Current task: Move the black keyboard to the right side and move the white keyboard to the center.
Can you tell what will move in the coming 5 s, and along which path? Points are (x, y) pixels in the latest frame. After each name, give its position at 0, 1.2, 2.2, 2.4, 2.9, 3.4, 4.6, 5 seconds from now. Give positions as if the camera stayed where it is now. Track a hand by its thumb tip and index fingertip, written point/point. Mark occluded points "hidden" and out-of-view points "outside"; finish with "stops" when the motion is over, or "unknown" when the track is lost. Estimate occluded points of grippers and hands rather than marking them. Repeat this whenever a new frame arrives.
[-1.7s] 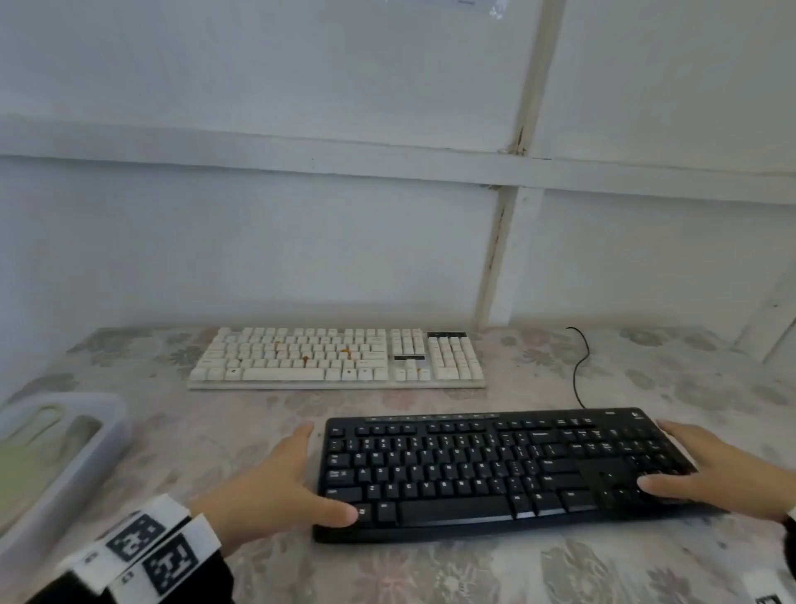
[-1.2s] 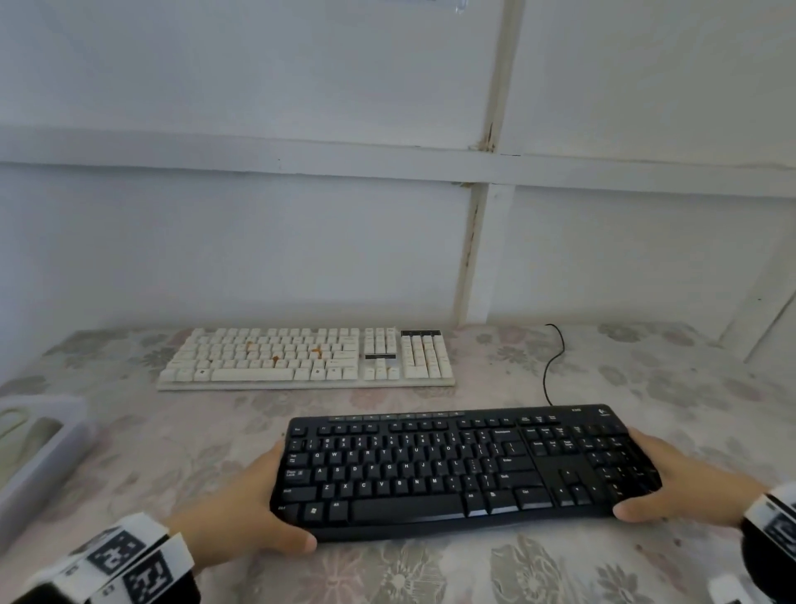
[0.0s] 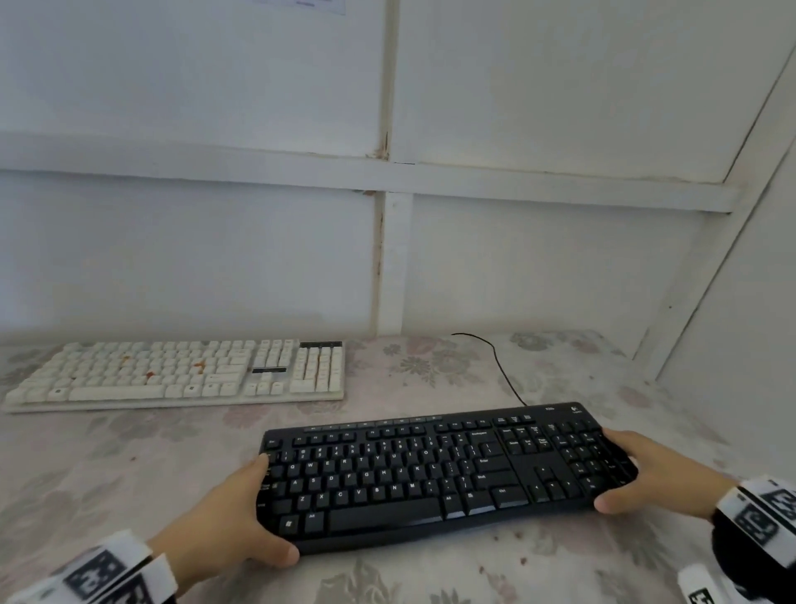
black keyboard: (445, 475) (482, 379) (497, 367) stops
white keyboard: (184, 372) (184, 372) (184, 372) (184, 372) (200, 371) (200, 374) (167, 459) (200, 488)
left hand: (300, 568)/(304, 469) (397, 403)/(364, 353) (324, 393)/(302, 351) (240, 395)/(223, 352) (68, 404)/(54, 366) (72, 401)/(63, 377) outside outside
right hand: (600, 517)/(579, 437) (593, 398)/(585, 373) (454, 385)/(467, 345) (374, 387)/(395, 348) (292, 397)/(317, 362) (293, 397)/(325, 364) (299, 485)/(306, 440) (343, 529)/(355, 474)

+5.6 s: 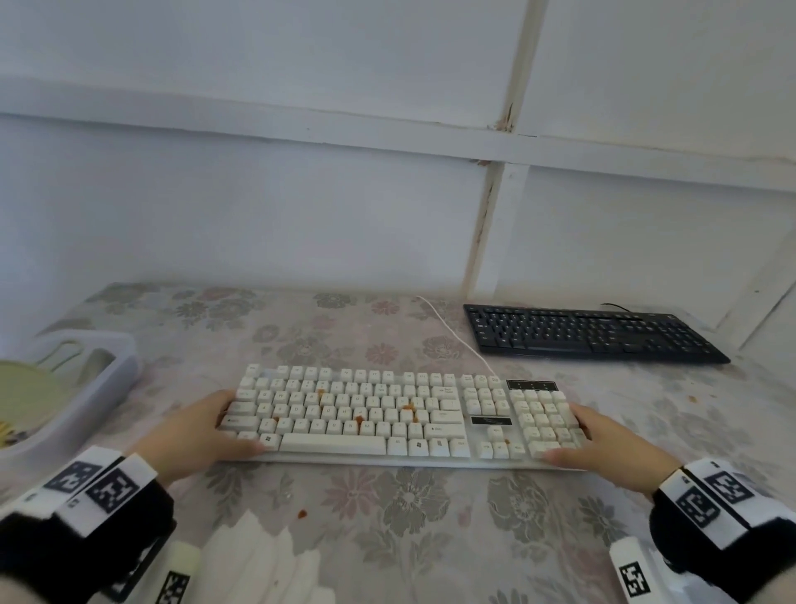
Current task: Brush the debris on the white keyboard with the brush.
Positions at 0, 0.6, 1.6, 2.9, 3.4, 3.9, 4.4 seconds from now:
green hand brush with yellow bristles: (25, 394) (25, 394) (84, 421) (520, 356) (551, 387) (557, 377) (569, 376)
left hand: (272, 453)/(254, 402) (106, 393)/(118, 320) outside (252, 443)/(240, 349) (261, 460)/(263, 374) (259, 466)/(249, 374) (252, 470)/(250, 364)
right hand: (532, 460)/(538, 416) (229, 366)/(246, 337) (20, 372)/(39, 369) (542, 345)/(558, 341) (578, 376)/(577, 373) (588, 365)/(607, 371) (601, 366)/(586, 353)

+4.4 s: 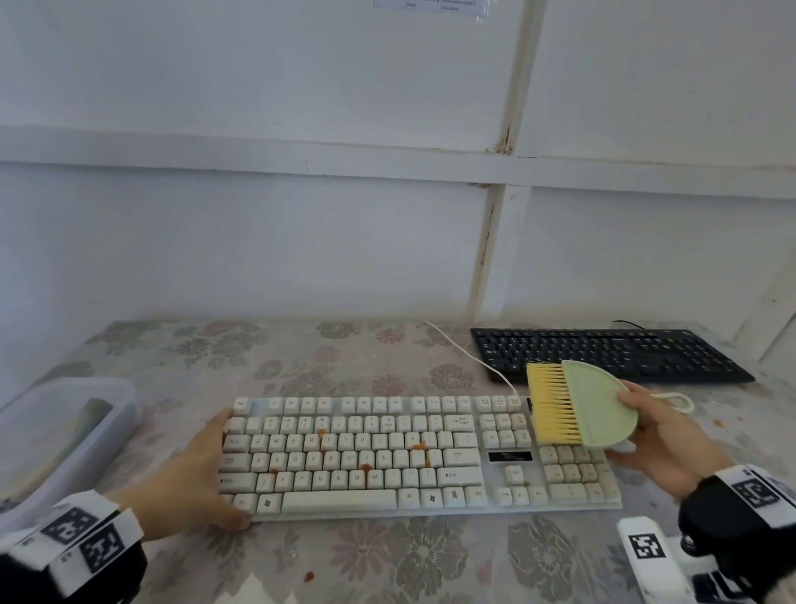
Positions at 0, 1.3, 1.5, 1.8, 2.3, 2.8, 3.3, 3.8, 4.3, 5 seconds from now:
green hand brush with yellow bristles: (585, 403) (661, 471) (652, 411) (636, 443) (648, 456) (607, 403) (607, 387) (617, 398) (619, 408) (600, 398)
right hand: (618, 395)/(602, 381) (680, 458)/(672, 427) (679, 402)/(676, 371) (652, 432)/(651, 402) (664, 433)/(661, 411) (633, 401)/(620, 367) (636, 387)/(622, 353) (646, 398)/(633, 361) (645, 395)/(630, 364) (628, 386)/(611, 359)

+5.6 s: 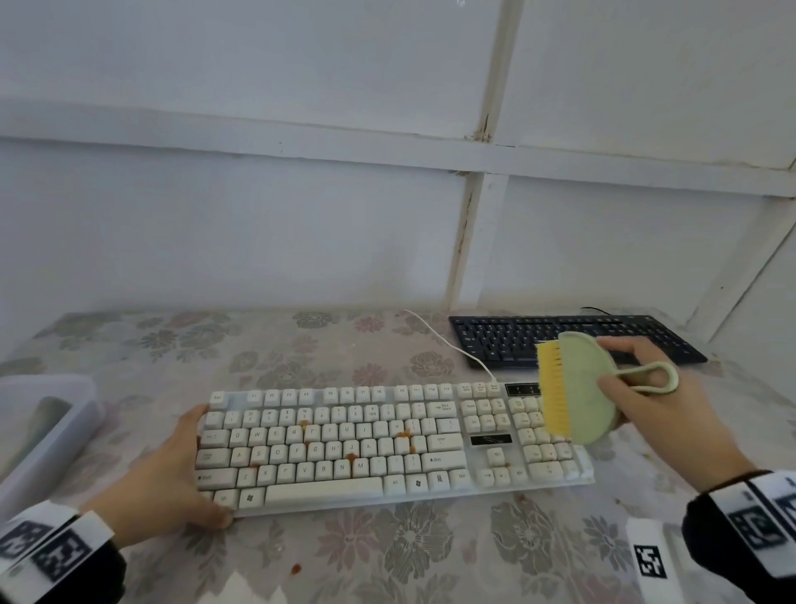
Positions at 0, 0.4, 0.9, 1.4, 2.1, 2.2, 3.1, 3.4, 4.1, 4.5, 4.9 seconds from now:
green hand brush with yellow bristles: (580, 387) (587, 413) (571, 430) (572, 435) (547, 374) (534, 382) (539, 373) (524, 422) (531, 404) (539, 441) (504, 417)
right hand: (601, 380)/(590, 349) (607, 390)/(588, 365) (582, 398)/(563, 382) (584, 401)/(563, 387) (568, 364)/(557, 336) (550, 373)/(536, 346) (557, 362)/(550, 331) (535, 400)/(516, 381) (549, 379)/(530, 356) (544, 403)/(525, 387) (515, 395)/(498, 373)

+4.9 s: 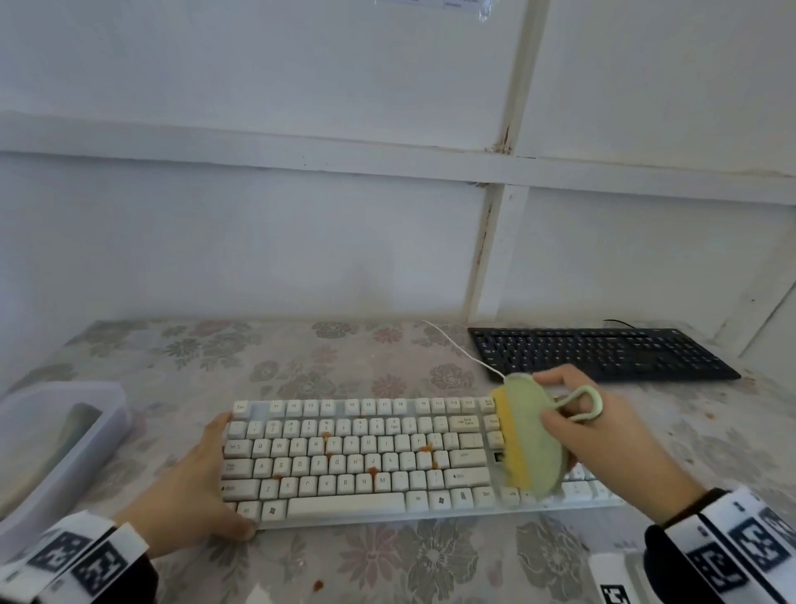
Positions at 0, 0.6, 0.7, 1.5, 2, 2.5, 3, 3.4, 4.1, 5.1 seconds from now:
green hand brush with yellow bristles: (531, 435) (539, 460) (545, 458) (512, 407) (517, 394) (506, 480) (504, 482) (481, 404) (484, 464) (471, 406)
right hand: (542, 411)/(524, 389) (543, 430)/(526, 415) (552, 417)/(533, 404) (524, 393)/(513, 367) (537, 375)/(530, 349) (513, 438)/(492, 420) (520, 456)/(502, 438) (495, 384)/(486, 362) (502, 450)/(489, 426) (490, 391)/(484, 369)

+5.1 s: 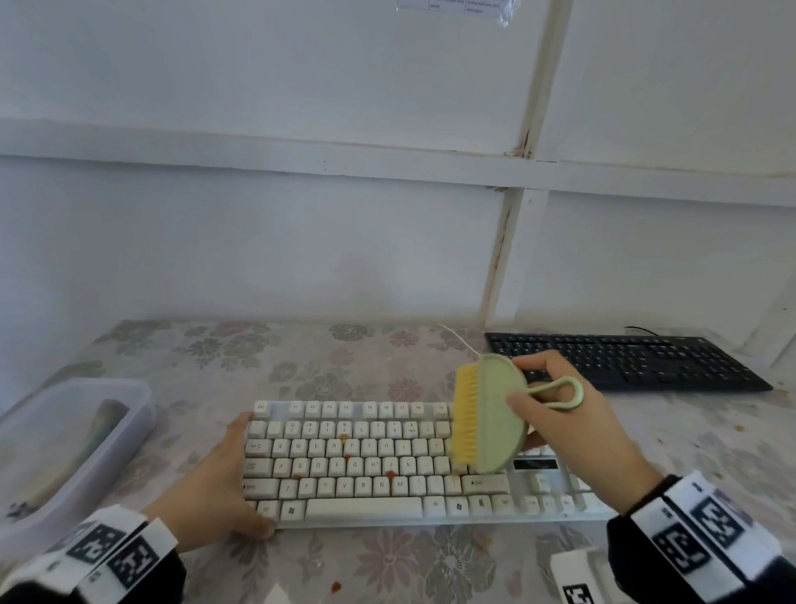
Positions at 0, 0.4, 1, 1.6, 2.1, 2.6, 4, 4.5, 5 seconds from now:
white keyboard: (438, 462) (437, 463) (436, 462) (431, 463) (426, 462) (406, 463) (385, 463) stops
green hand brush with yellow bristles: (491, 412) (494, 432) (486, 448) (474, 436) (472, 487) (442, 477) (427, 490) (421, 479) (418, 433)
right hand: (510, 398)/(505, 375) (513, 407)/(501, 384) (500, 417)/(488, 395) (490, 407)/(482, 387) (485, 443)/(472, 422) (456, 444)/(446, 423) (444, 451)/(429, 428) (438, 449)/(428, 430) (436, 407)/(434, 390)

